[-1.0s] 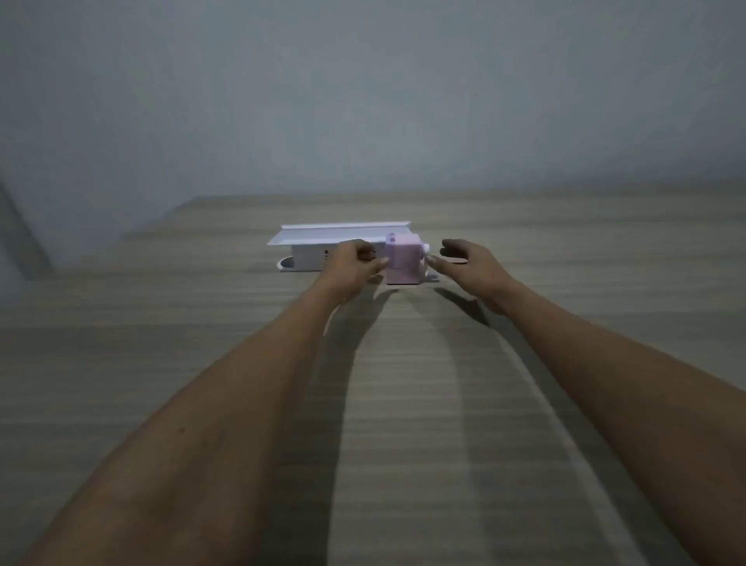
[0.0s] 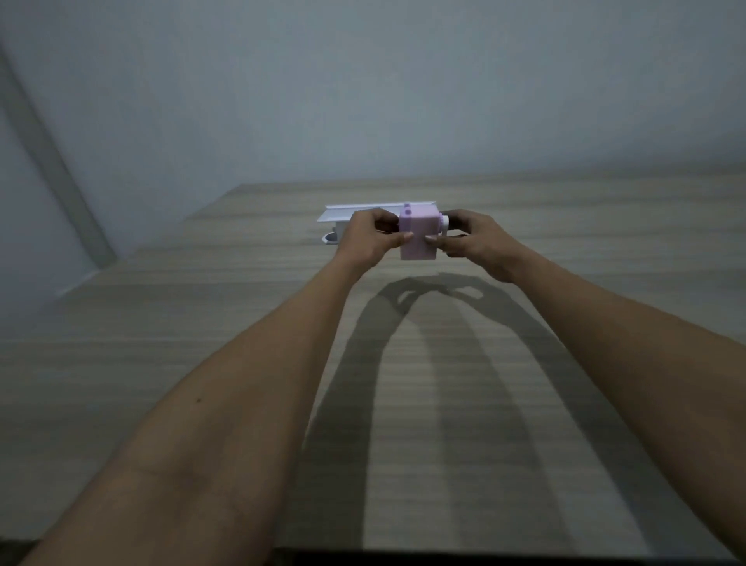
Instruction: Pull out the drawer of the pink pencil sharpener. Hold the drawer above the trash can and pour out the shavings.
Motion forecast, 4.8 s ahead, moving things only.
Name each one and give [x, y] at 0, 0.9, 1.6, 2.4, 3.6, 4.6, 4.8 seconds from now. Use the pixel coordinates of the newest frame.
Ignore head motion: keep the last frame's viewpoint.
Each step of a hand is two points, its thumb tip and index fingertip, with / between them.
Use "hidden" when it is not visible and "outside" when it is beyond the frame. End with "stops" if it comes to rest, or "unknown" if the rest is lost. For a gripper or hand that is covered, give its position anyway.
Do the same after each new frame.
pink pencil sharpener: [421, 231] [430, 325] stops
small translucent pink shavings drawer: hidden hidden hidden [372, 343] outside outside outside
left hand: [407, 240]/[397, 230] [412, 349]/[398, 326] [409, 371]/[393, 322] [364, 369]/[345, 316] outside outside outside
right hand: [428, 241]/[429, 221] [446, 348]/[441, 315] [444, 363]/[441, 329] [471, 363]/[484, 307] outside outside outside

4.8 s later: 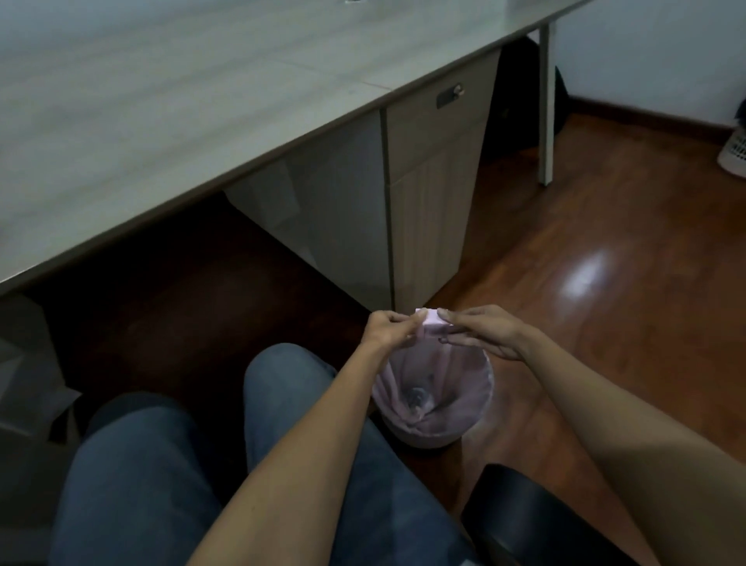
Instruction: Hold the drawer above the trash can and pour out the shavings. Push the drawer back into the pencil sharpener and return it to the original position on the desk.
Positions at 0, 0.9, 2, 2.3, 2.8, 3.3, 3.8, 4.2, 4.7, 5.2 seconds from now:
small translucent pink shavings drawer: [432, 319] [422, 296] [173, 7] outside outside outside outside outside hidden hidden
left hand: [426, 314]/[417, 327] [417, 299]/[405, 301] [157, 17]/outside outside outside outside outside outside outside outside
right hand: [440, 315]/[440, 327] [430, 292]/[430, 295] [205, 21]/outside outside outside outside outside outside outside outside

